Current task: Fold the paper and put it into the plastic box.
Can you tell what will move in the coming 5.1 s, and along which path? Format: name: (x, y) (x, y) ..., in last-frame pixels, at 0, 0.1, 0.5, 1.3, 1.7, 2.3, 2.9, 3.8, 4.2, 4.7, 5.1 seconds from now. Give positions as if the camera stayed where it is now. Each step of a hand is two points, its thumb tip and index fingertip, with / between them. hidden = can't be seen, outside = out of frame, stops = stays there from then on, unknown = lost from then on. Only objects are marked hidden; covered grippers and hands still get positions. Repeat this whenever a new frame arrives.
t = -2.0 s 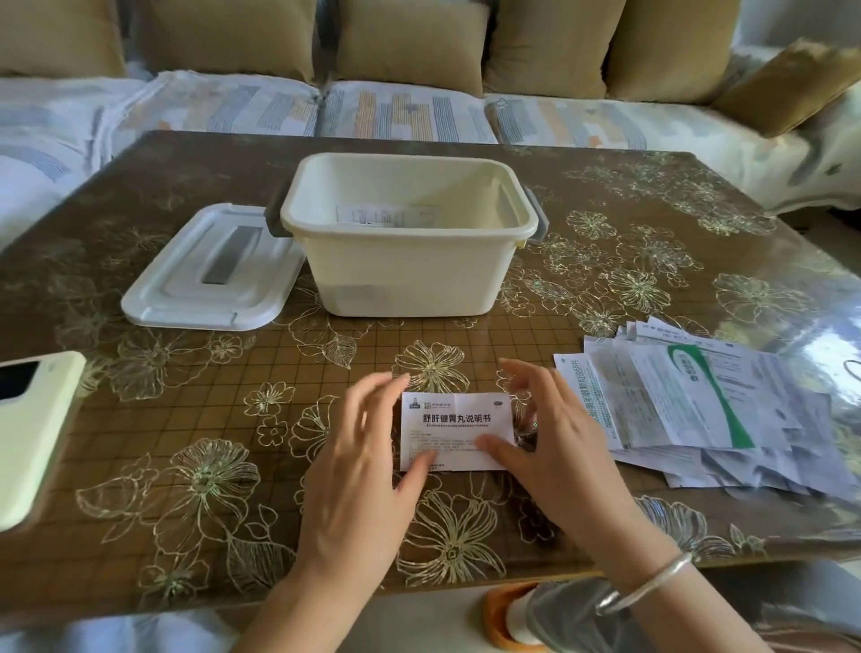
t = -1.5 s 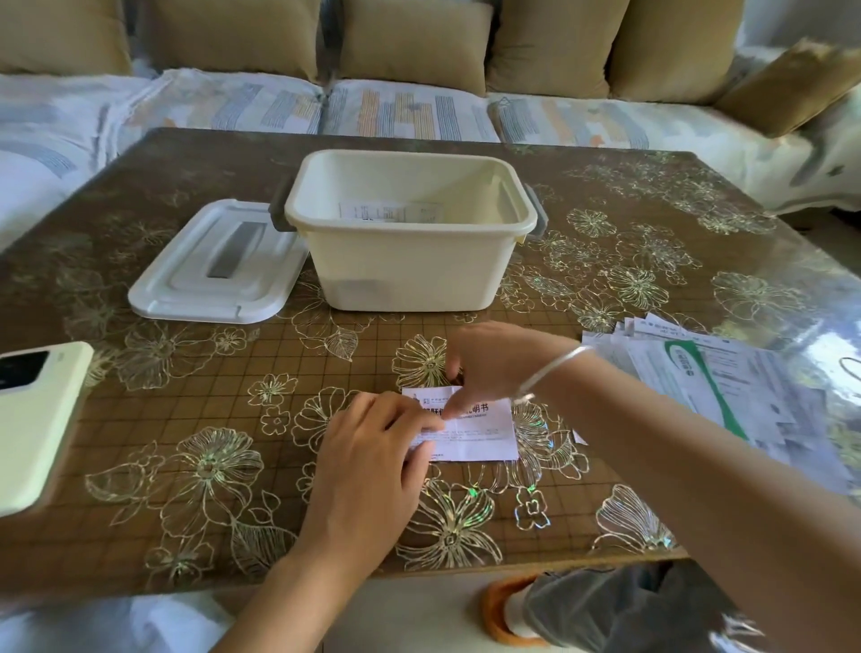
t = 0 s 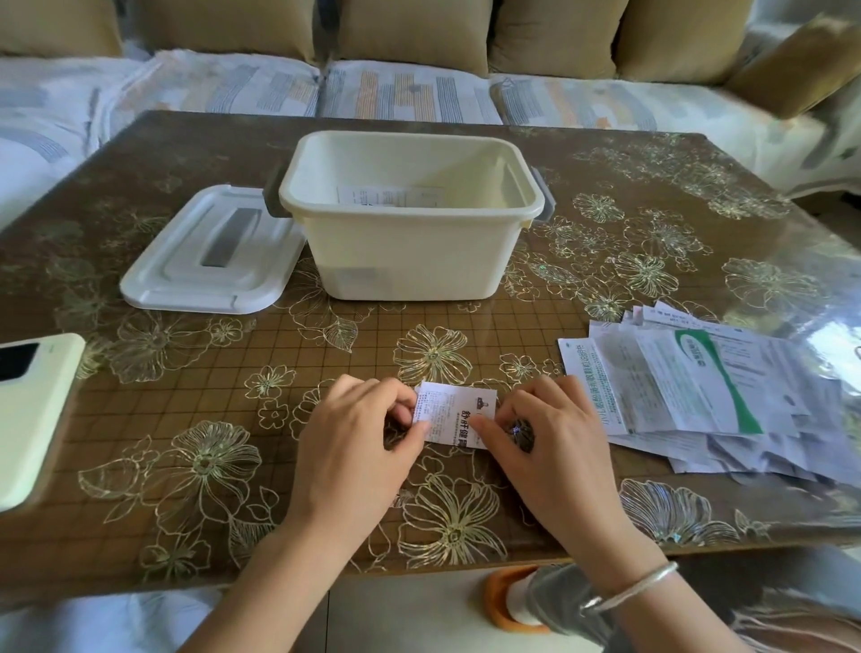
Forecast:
white leaflet with bold black title: (455, 415) (453, 415) (453, 418) (391, 161) (393, 198) (400, 197) (389, 192) hidden hidden hidden hidden
white leaflet with green band: (659, 384) (659, 384) (659, 384) (659, 384) (659, 384) (659, 384) (659, 384) (659, 384) (659, 384) (519, 392) (503, 382)
left hand: (430, 426)/(419, 410) (430, 425)/(420, 388) (426, 423)/(433, 409) (302, 160)/(311, 150) (313, 158)/(327, 161) (358, 200)/(381, 199) (358, 198)/(377, 203) (342, 142)/(371, 148) (543, 311)/(589, 312) (480, 432)/(508, 418) (462, 437)/(494, 416)
right hand: (470, 416)/(498, 430) (468, 421)/(501, 425) (449, 445)/(450, 418) (408, 147)/(405, 138) (410, 172)/(398, 175) (428, 162)/(421, 166) (402, 167)/(397, 170) (386, 154)/(377, 157) (650, 332)/(635, 309) (581, 376)/(579, 343) (538, 378)/(577, 361)

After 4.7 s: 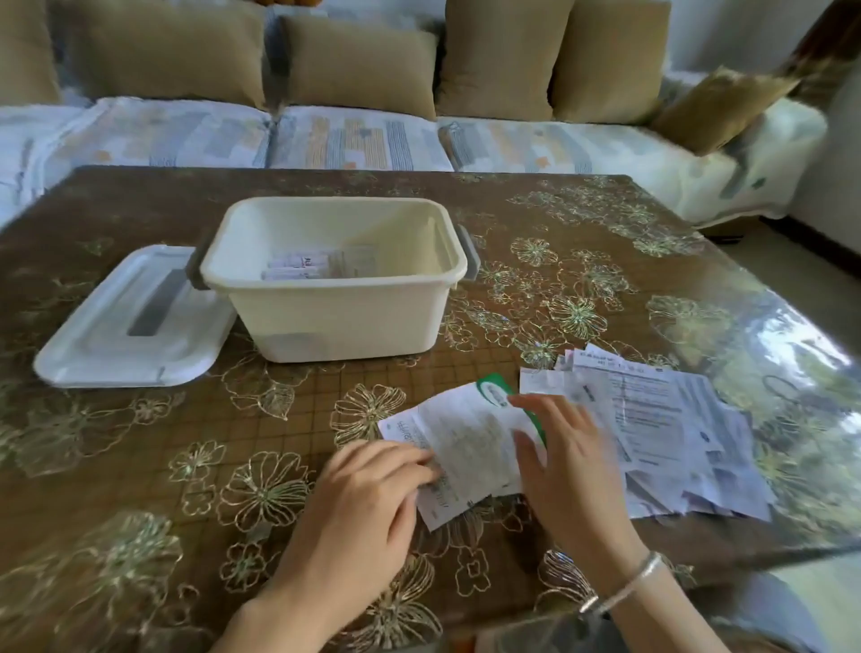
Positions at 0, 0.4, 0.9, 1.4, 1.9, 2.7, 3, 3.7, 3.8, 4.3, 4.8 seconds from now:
white leaflet with green band: (464, 442) (450, 429) (385, 403) (382, 481) (386, 481) (394, 474) (390, 474) (351, 482) (352, 483) (355, 483) (361, 489)
left hand: (418, 496)/(445, 479) (396, 506)/(430, 479) (353, 486)/(278, 378) (323, 516)/(302, 537) (332, 530)/(306, 446) (362, 519)/(355, 469) (366, 529)/(361, 460) (322, 528)/(302, 433) (309, 518)/(308, 462) (309, 521)/(323, 491) (317, 531)/(308, 526)
right hand: (514, 429)/(511, 396) (475, 433)/(513, 411) (418, 483)/(382, 440) (372, 540)/(385, 513) (389, 505)/(387, 442) (367, 477)/(406, 457) (413, 446)/(384, 463) (360, 537)/(339, 512) (360, 537)/(339, 514) (337, 546)/(342, 508) (356, 507)/(367, 506)

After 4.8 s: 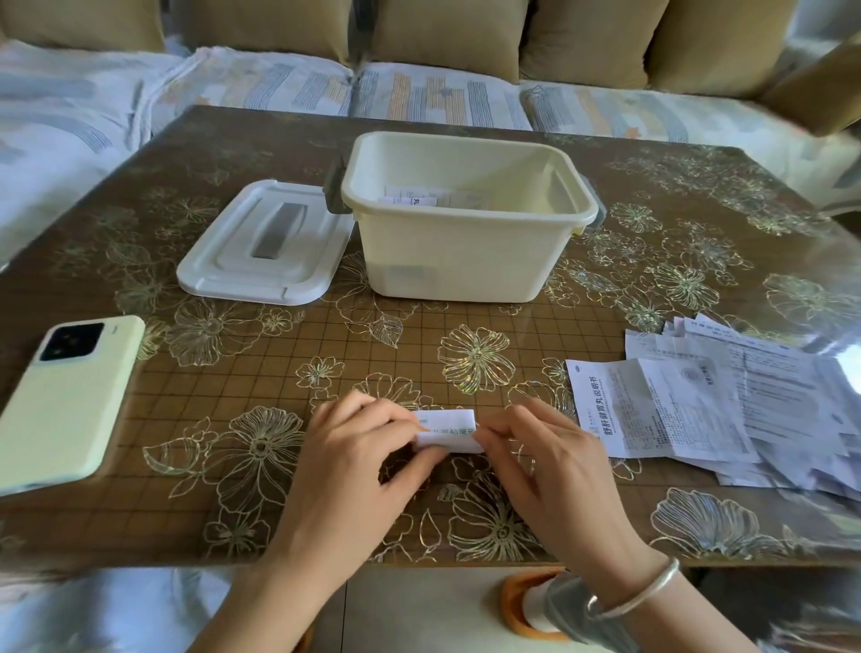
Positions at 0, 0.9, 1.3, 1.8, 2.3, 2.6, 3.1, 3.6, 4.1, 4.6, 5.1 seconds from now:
white leaflet with green band: (445, 429) (447, 414) (478, 222) (461, 193) (427, 205) (410, 203) hidden hidden hidden hidden hidden
white leaflet with bold black title: (662, 409) (662, 409) (662, 409) (662, 409) (662, 409) (662, 409) (662, 409) (643, 419) (560, 356) (484, 413) (480, 402)
left hand: (441, 444)/(423, 443) (449, 439)/(436, 414) (426, 198)/(434, 196) (406, 190)/(422, 194) (403, 167)/(412, 182) (366, 118)/(402, 134) (434, 153)/(471, 161) (578, 400)/(607, 403) (533, 370)/(497, 308) (448, 447)/(461, 433) (444, 428)/(434, 402)
right hand: (481, 427)/(486, 430) (471, 424)/(464, 417) (502, 218)/(502, 214) (494, 170)/(491, 179) (443, 181)/(441, 191) (431, 195)/(412, 206) (504, 144)/(485, 138) (619, 387)/(617, 351) (611, 327)/(617, 338) (541, 447)/(530, 431) (513, 416)/(541, 426)

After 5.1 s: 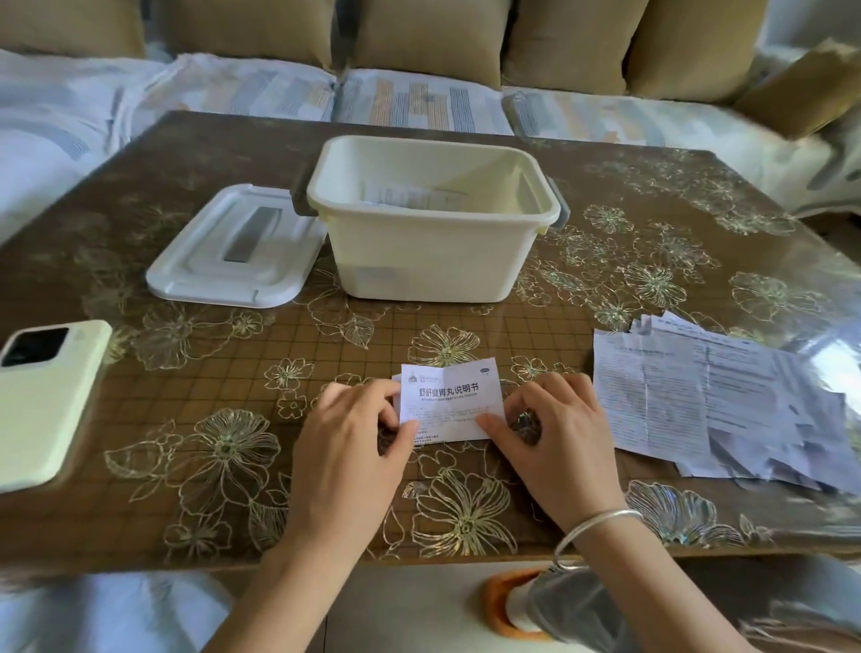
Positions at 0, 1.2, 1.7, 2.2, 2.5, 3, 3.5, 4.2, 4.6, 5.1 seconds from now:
white leaflet with bold black title: (451, 401) (442, 405) (422, 404) (423, 411) (427, 408) (484, 261) (439, 230) (396, 248) (382, 247) hidden
left hand: (412, 426)/(401, 401) (459, 431)/(442, 376) (442, 432)/(422, 345) (407, 424)/(405, 381) (410, 424)/(405, 376) (335, 227)/(351, 221) (396, 189)/(407, 188) (349, 155)/(379, 181) (327, 146)/(363, 159) (511, 257)/(536, 261)
right hand: (479, 414)/(508, 423) (486, 389)/(467, 396) (451, 434)/(426, 404) (444, 429)/(424, 410) (437, 385)/(438, 374) (484, 219)/(480, 233) (445, 171)/(446, 172) (395, 191)/(396, 201) (392, 193)/(377, 205) (586, 202)/(565, 187)

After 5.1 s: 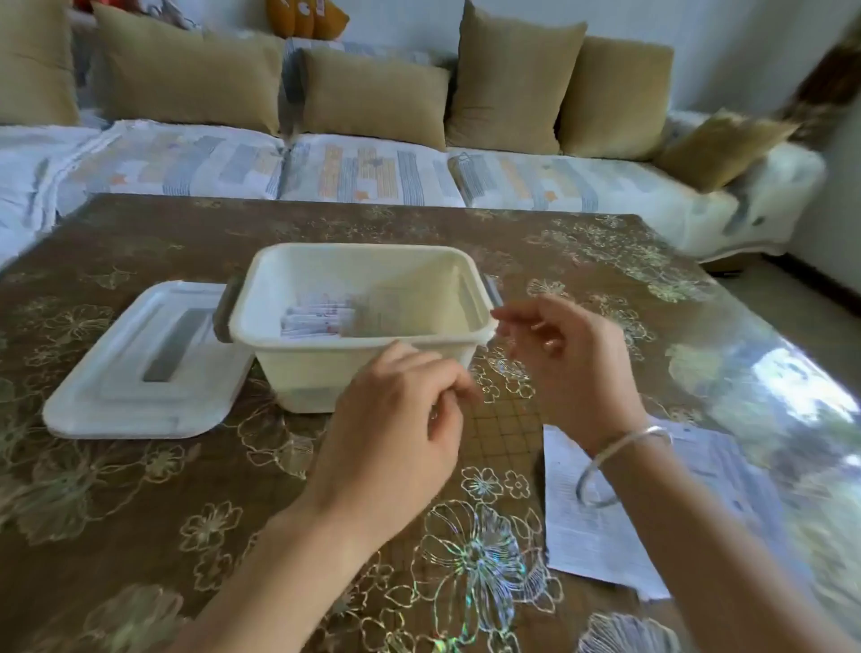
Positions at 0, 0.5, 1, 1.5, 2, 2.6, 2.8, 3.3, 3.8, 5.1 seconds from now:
white leaflet with fine print: (599, 518) (562, 511) (457, 502) (433, 467) (414, 538) (408, 531) (403, 533) (406, 535) (407, 550) (388, 550)
left hand: (448, 394)/(473, 398) (548, 575)/(558, 522) (435, 602)/(452, 547) (398, 535)/(345, 437) (384, 611)/(390, 597) (376, 599)/(356, 516) (375, 598)/(347, 510) (373, 587)/(379, 560) (372, 581)/(365, 572) (399, 590)/(372, 598)
right hand: (519, 326)/(497, 314) (620, 564)/(580, 479) (494, 488)/(498, 468) (482, 489)/(489, 484) (472, 610)/(461, 597) (440, 574)/(450, 527) (442, 574)/(452, 520) (427, 603)/(424, 569) (430, 574)/(426, 551) (416, 590)/(399, 574)

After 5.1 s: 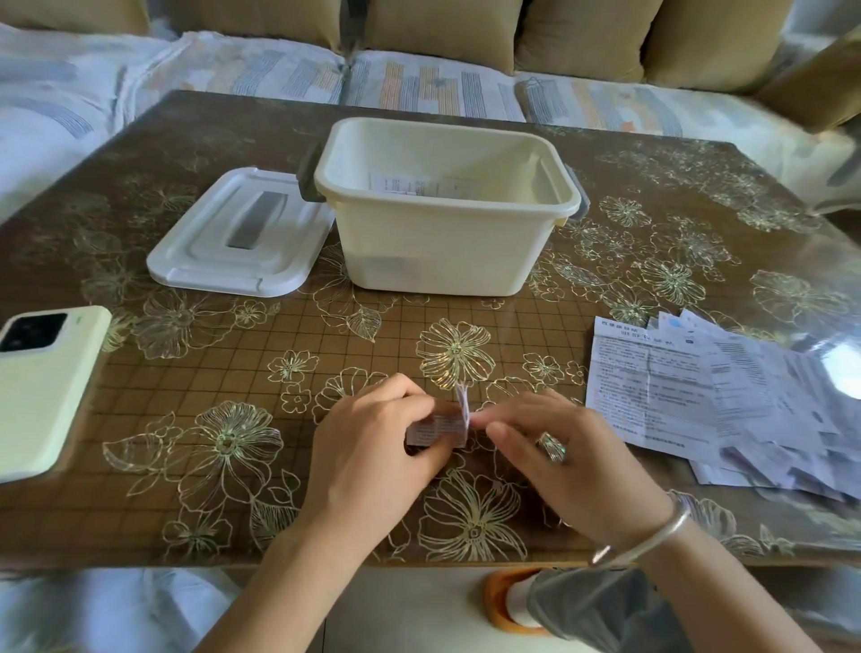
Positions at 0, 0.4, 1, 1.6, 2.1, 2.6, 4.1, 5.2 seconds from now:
white leaflet with fine print: (444, 421) (434, 422) (435, 424) (436, 271) (427, 174) (413, 184) hidden hidden
white leaflet with dense black text: (654, 388) (654, 388) (654, 388) (654, 388) (654, 388) (654, 388) (637, 394) (484, 413)
left hand: (463, 430)/(436, 438) (422, 413)/(425, 349) (432, 418)/(435, 389) (422, 256)/(412, 245) (357, 151)/(346, 144) (353, 158)/(343, 146) (569, 376)/(568, 363) (474, 426)/(473, 376)
right hand: (484, 421)/(465, 416) (483, 463)/(450, 438) (445, 429)/(430, 380) (433, 259)/(437, 254) (440, 153)/(437, 163) (437, 157)/(428, 170) (647, 407)/(630, 395) (518, 374)/(519, 396)

